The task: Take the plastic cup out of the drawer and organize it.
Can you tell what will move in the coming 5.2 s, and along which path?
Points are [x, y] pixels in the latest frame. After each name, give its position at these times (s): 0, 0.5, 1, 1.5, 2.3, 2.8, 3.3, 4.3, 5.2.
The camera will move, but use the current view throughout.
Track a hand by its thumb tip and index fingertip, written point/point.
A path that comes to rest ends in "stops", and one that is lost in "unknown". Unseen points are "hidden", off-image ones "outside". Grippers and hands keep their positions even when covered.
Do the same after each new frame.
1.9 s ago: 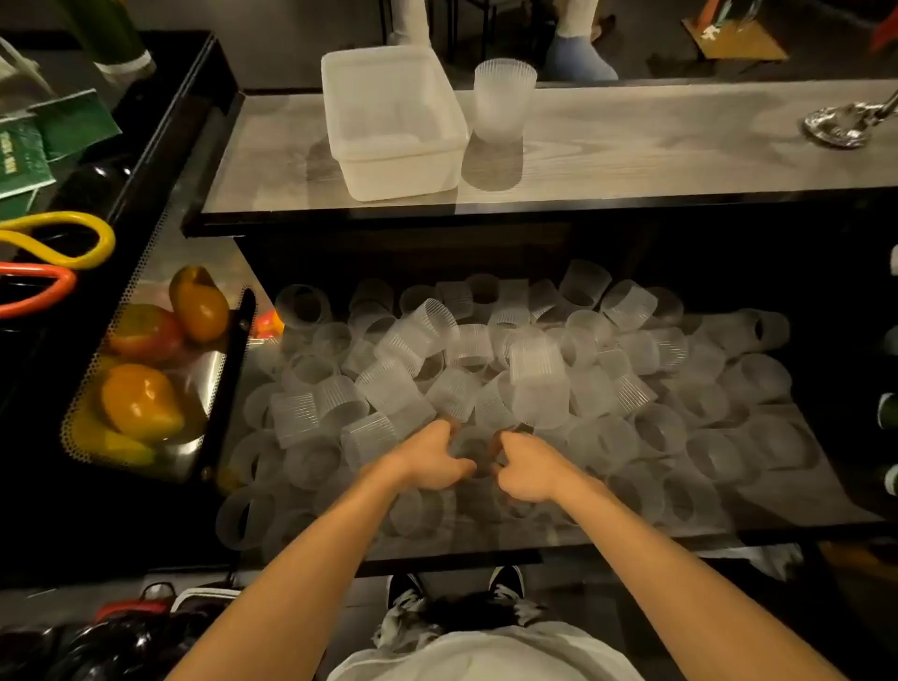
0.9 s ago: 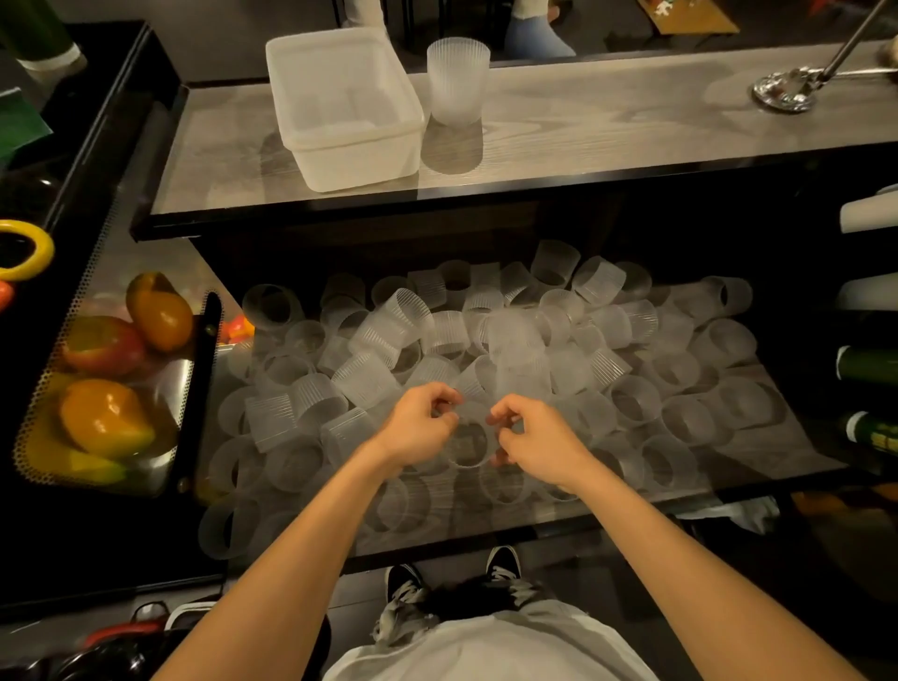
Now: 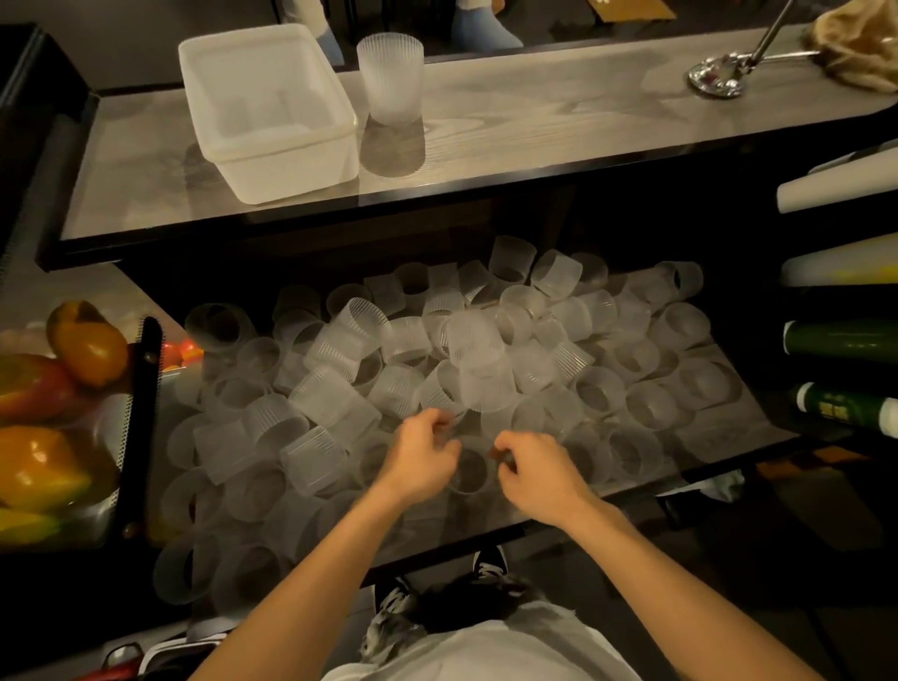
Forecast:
clear ribbed plastic cup: [487, 386] [493, 390] [481, 399] [467, 463] stops
clear ribbed plastic cup: [474, 340] [474, 340] [474, 340] [474, 340] [469, 337] [470, 341] [459, 378] [445, 397] [448, 401]
left hand: [453, 437]/[449, 412] [477, 395]/[466, 370] [459, 390]/[453, 385] [439, 454]/[446, 442] [437, 359]/[427, 328] [445, 347]/[445, 320] [445, 382]/[443, 341] [423, 395]/[417, 374] [445, 440]/[435, 380]
right hand: [503, 462]/[491, 454] [519, 389]/[512, 362] [502, 414]/[505, 390] [496, 465]/[486, 459] [510, 362]/[504, 323] [504, 356]/[494, 330] [487, 390]/[478, 383] [470, 402]/[468, 406] [473, 425]/[474, 386]

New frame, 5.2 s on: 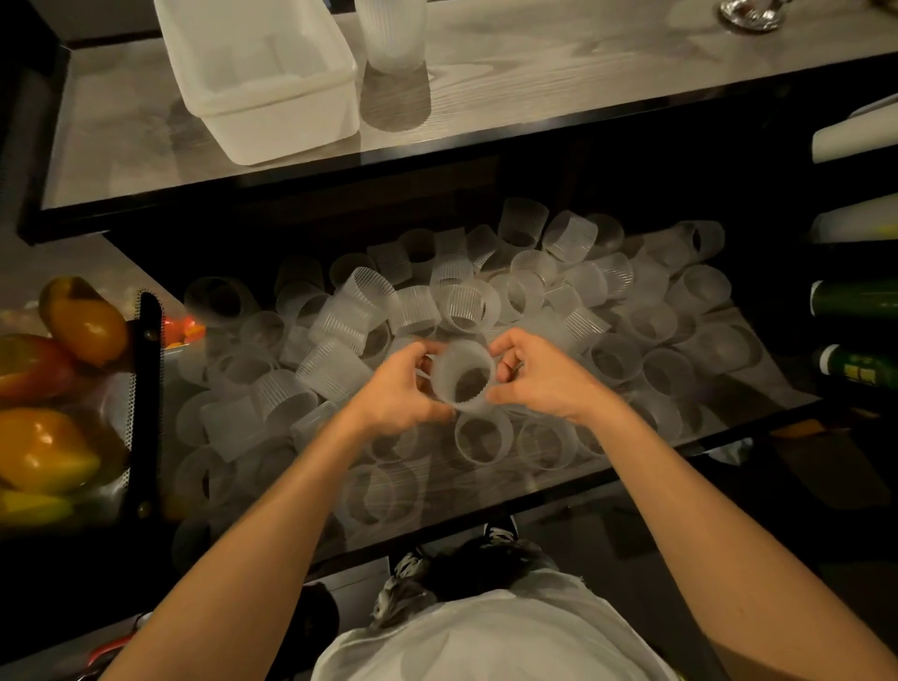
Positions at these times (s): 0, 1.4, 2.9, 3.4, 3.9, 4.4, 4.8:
clear ribbed plastic cup: [462, 374] [397, 417] hidden hidden hidden hidden hidden
clear ribbed plastic cup: hidden hidden [331, 389] [410, 407] [417, 433] stops
clear ribbed plastic cup: [316, 427] [316, 427] [316, 427] [316, 427] [316, 427] [316, 427] [311, 500]
left hand: [459, 414]/[447, 352] [390, 454]/[376, 389] [312, 439]/[293, 401] [400, 447]/[378, 395] [403, 465]/[387, 417] [297, 477]/[299, 455] [296, 532]/[299, 463]
right hand: [488, 398]/[488, 358] [414, 444]/[414, 403] [355, 430]/[364, 398] [422, 440]/[425, 392] [437, 455]/[436, 415] [350, 496]/[345, 498] [340, 510]/[342, 491]

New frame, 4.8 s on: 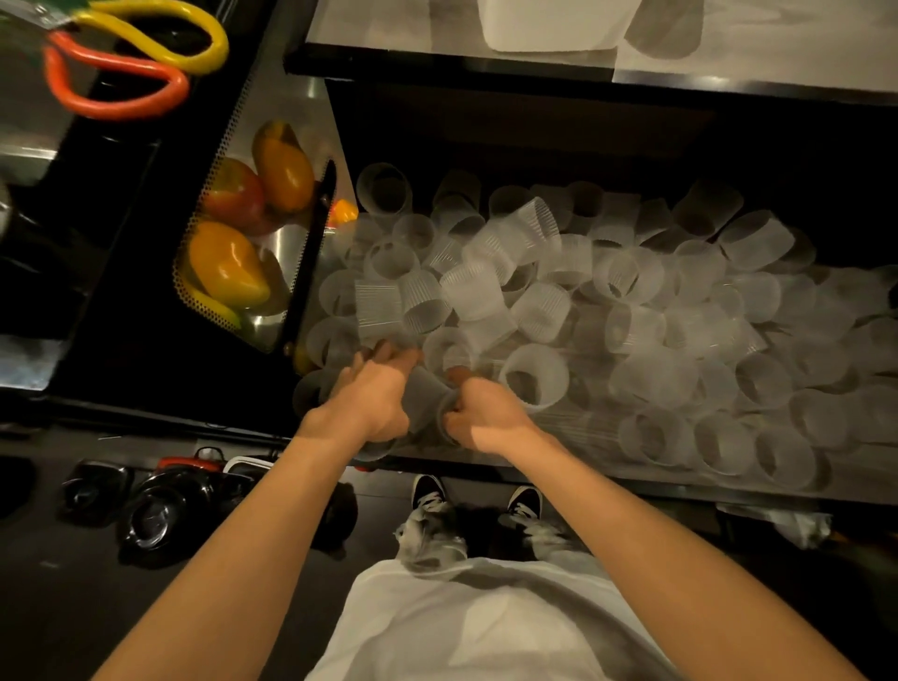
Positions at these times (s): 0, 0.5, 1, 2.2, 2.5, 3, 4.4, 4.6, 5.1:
clear ribbed plastic cup: [425, 397] [421, 389] [411, 367] [368, 426] hidden hidden hidden hidden hidden
clear ribbed plastic cup: [313, 393] [313, 393] [313, 393] [313, 393] [344, 397] [347, 407] hidden hidden hidden
clear ribbed plastic cup: [448, 351] [448, 351] [448, 351] [448, 351] [448, 351] [448, 351] [448, 364] [450, 355] [478, 411]
left hand: [403, 420]/[419, 362] [431, 414]/[420, 360] [400, 351]/[386, 334] [355, 421]/[346, 432] [314, 407]/[307, 406] [328, 422]/[315, 418] [430, 374]/[423, 366] [431, 360]/[425, 355] [439, 388]/[441, 393]
right hand: [449, 417]/[449, 402] [444, 401]/[441, 384] [443, 367]/[442, 356] [403, 425]/[399, 406] [378, 387]/[368, 379] [375, 406]/[371, 388] [480, 355]/[479, 344] [487, 350]/[483, 351] [515, 400]/[511, 404]

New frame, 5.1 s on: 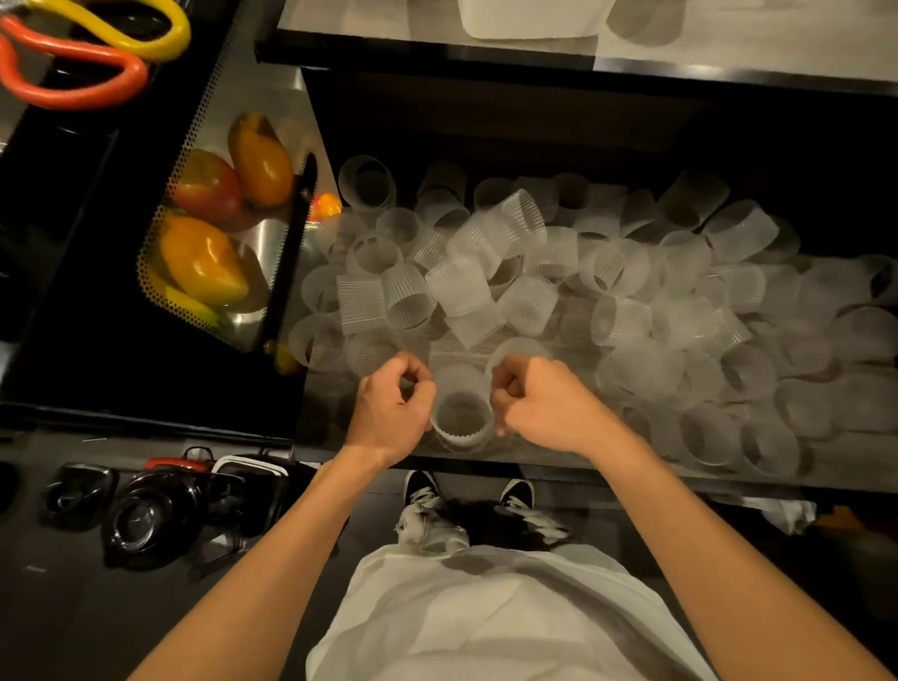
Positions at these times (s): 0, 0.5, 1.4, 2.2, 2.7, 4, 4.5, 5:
clear ribbed plastic cup: [521, 357] [521, 357] [537, 369] [519, 362] stops
clear ribbed plastic cup: [407, 296] [407, 296] [407, 296] [410, 293] hidden [403, 329] stops
clear ribbed plastic cup: [362, 302] [362, 302] [362, 302] [362, 302] [356, 293] [375, 263] stops
clear ribbed plastic cup: hidden [455, 366] hidden hidden hidden hidden hidden [421, 378]
left hand: [423, 384]/[424, 389] [437, 407]/[438, 405] [513, 341]/[508, 350] [390, 311]/[384, 311] [341, 289]/[327, 324] [332, 364]/[335, 356] [343, 365]/[333, 358] [434, 427]/[432, 412]
right hand: [499, 395]/[495, 399] [505, 448]/[489, 427] [576, 384]/[561, 361] [453, 296]/[442, 284] [376, 295]/[353, 260] [408, 378]/[403, 365] [414, 383]/[407, 367] [440, 387]/[454, 344]

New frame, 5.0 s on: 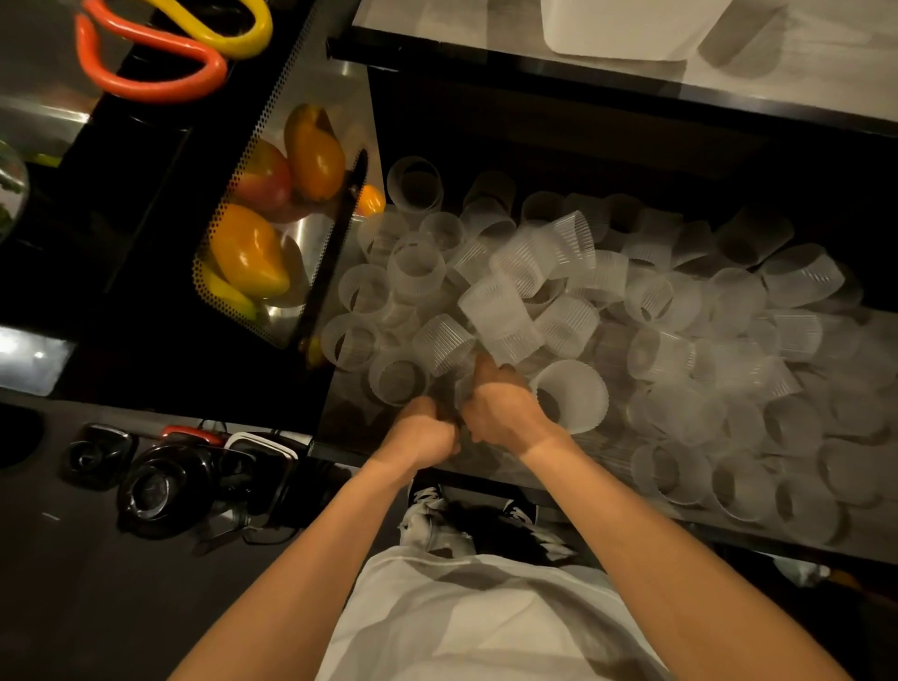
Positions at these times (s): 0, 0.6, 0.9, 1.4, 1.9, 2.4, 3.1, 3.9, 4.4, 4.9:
clear ribbed plastic cup: [442, 344] [442, 344] [442, 344] [442, 344] [442, 344] [441, 349] [442, 336] [391, 369] [412, 388] hidden
clear ribbed plastic cup: [452, 395] [443, 400] [413, 367] [385, 374] [387, 374] hidden hidden hidden hidden hidden
clear ribbed plastic cup: [514, 341] [514, 341] [514, 341] [514, 341] [514, 341] [514, 341] [514, 341] [514, 341] [514, 341] [485, 359]
left hand: [460, 446]/[458, 429] [405, 358]/[428, 383] [399, 358]/[376, 354] [398, 405]/[364, 355] [411, 379]/[384, 345] [432, 389]/[426, 347] [437, 348]/[431, 318] [355, 357]/[362, 338] [389, 375]/[390, 361] [475, 373]/[460, 373]
right hand: [470, 405]/[488, 363] [471, 379]/[439, 368] [438, 364]/[434, 360] [419, 394]/[409, 356] [447, 376]/[440, 352] [466, 384]/[462, 344] [464, 366]/[464, 328] [427, 365]/[410, 344] [434, 368]/[441, 358] [506, 369]/[505, 358]

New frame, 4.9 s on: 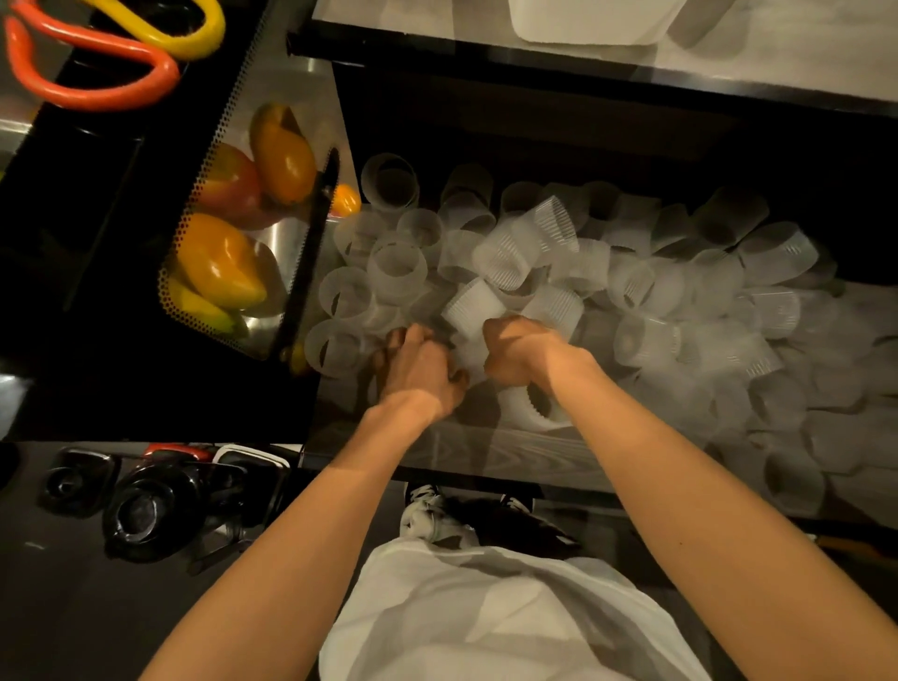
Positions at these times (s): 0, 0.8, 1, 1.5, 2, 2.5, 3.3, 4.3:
clear ribbed plastic cup: [474, 358] [394, 381] [396, 395] [415, 394] [415, 394] [415, 394] hidden hidden
clear ribbed plastic cup: [474, 307] [474, 307] [474, 307] [472, 303] [455, 317] [410, 318] [403, 386] [571, 334]
left hand: [465, 372]/[450, 372] [394, 408]/[362, 352] [401, 424]/[369, 373] [422, 354]/[424, 330] [433, 339]/[446, 335] [424, 359]/[382, 309] [399, 425]/[378, 364] [564, 381]/[560, 310]
right hand: [496, 366]/[494, 355] [396, 407]/[412, 361] [411, 419]/[421, 377] [453, 354]/[466, 303] [454, 336]/[475, 308] [417, 352]/[432, 310] [424, 415]/[425, 368] [589, 390]/[600, 322]

